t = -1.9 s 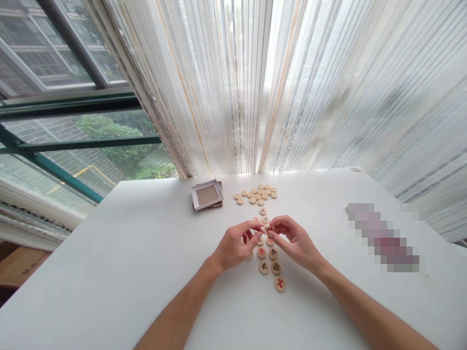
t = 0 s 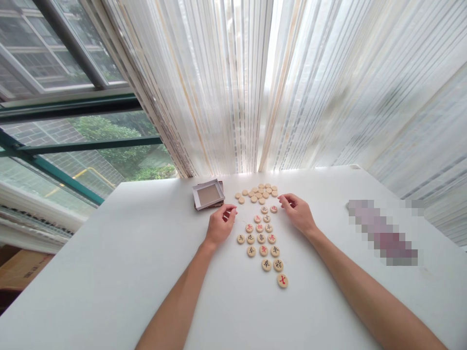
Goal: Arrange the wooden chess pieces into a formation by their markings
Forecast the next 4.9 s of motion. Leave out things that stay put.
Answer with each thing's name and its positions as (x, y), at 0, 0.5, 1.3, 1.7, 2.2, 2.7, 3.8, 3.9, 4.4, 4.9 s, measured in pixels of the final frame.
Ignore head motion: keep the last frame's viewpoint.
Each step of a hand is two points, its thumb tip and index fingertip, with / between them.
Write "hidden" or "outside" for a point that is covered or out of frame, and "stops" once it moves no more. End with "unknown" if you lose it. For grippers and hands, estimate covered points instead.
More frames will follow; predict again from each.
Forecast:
left hand: (236, 210)/(237, 209) (246, 202)/(249, 197) (247, 202)/(248, 200) (245, 204)/(246, 204) (244, 206)/(246, 204) (246, 203)/(248, 202) (263, 202)/(268, 202) (264, 201)/(268, 201) (263, 202)/(266, 203) (256, 188)/(259, 182)
right hand: (281, 197)/(279, 200) (290, 193)/(286, 197) (291, 193)/(286, 197) (290, 193)/(285, 197) stops

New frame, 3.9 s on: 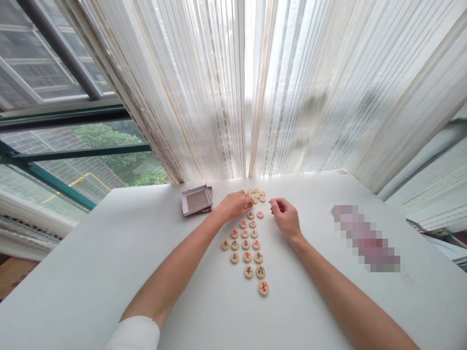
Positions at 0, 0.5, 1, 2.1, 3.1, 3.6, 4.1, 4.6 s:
round wooden chess piece with red character: (255, 201) (255, 201) (255, 201) (250, 230) (252, 231) (253, 231) (249, 234) (249, 238)
left hand: (250, 207)/(255, 207) (250, 208)/(253, 209) (241, 193)/(245, 188) (251, 237)/(249, 231) (253, 236)/(255, 226) (251, 234)/(254, 225) (254, 237)/(252, 232) (251, 234)/(252, 236)
right hand: (272, 199)/(270, 204) (272, 200)/(270, 205) (271, 200)/(268, 205) (256, 233)/(254, 228) (258, 237)/(255, 230) (257, 237)/(254, 226) (254, 243)/(252, 233) (253, 246)/(251, 236)

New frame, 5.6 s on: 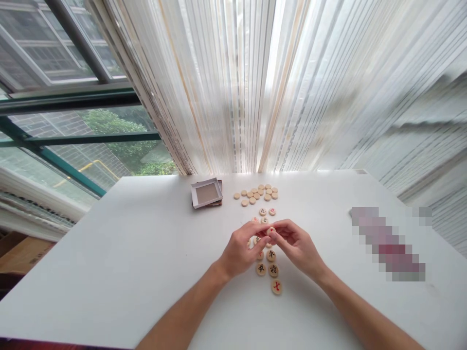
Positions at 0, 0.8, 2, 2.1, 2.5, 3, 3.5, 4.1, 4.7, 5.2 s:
left hand: (269, 240)/(273, 226) (269, 239)/(271, 225) (265, 232)/(268, 232) (264, 231)/(269, 230) (268, 235)/(272, 224) (270, 237)/(271, 224) (269, 240)/(273, 228) (272, 244)/(274, 233) (270, 242)/(273, 229) (269, 239)/(272, 227)
right hand: (271, 234)/(269, 229) (273, 236)/(270, 227) (267, 243)/(267, 234) (267, 243)/(267, 232) (270, 238)/(270, 227) (274, 235)/(270, 226) stops

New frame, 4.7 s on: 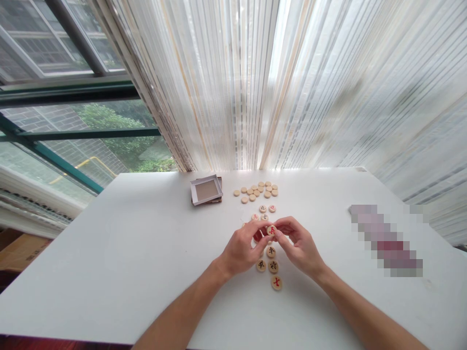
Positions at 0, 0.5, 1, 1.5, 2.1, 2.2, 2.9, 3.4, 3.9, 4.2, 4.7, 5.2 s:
round wooden chess piece with red character: (271, 229) (270, 228) (270, 228) (265, 232) (267, 234) (268, 234) (269, 230) (279, 215) (276, 219) stops
left hand: (271, 239)/(274, 226) (270, 236)/(273, 224) (270, 234)/(272, 222) (272, 234)/(268, 230) (268, 229)/(270, 233) (267, 229)/(271, 230) (268, 230)/(269, 227) (251, 217)/(252, 216) (234, 205)/(235, 206) stops
right hand: (274, 232)/(273, 227) (274, 232)/(271, 226) (273, 234)/(272, 224) (270, 240)/(267, 230) (268, 241)/(270, 234) (268, 239)/(270, 232) (271, 234)/(269, 230) (281, 218)/(278, 214) (277, 218)/(276, 217) (276, 216)/(276, 218) (278, 213)/(278, 215) (279, 212)/(278, 214)

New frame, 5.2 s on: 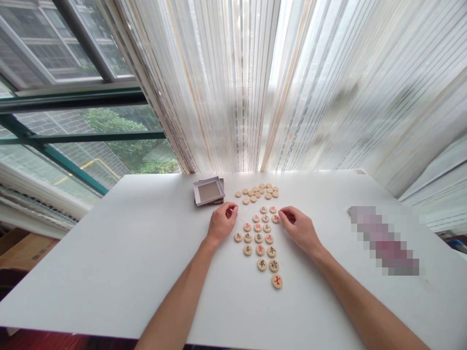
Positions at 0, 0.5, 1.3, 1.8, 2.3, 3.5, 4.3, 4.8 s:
round wooden chess piece with black character: (246, 201) (247, 200) (268, 225) (266, 231) stops
left hand: (237, 208)/(238, 208) (249, 204)/(249, 201) (264, 232)/(265, 228) (264, 239)/(268, 231) (263, 241)/(267, 231) (268, 241)/(266, 228) (266, 238)/(264, 227) (264, 237)/(265, 227)
right hand: (280, 212)/(279, 215) (284, 209)/(281, 212) (272, 235)/(265, 229) (271, 240)/(264, 229) (271, 238)/(266, 231) (273, 240)/(268, 224) stops

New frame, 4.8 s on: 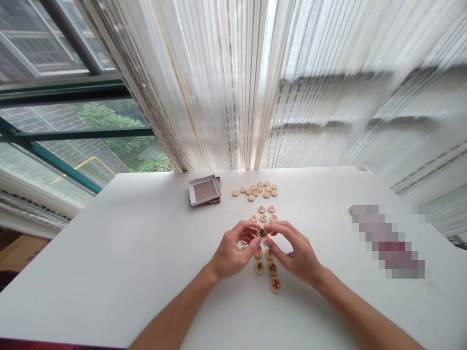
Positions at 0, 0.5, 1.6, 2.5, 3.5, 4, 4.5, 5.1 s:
right hand: (270, 241)/(264, 228) (271, 240)/(265, 229) (267, 241)/(269, 237) (271, 238)/(268, 232) (265, 246)/(261, 237) (265, 245)/(261, 234) (267, 242)/(262, 231) (270, 242)/(264, 230)

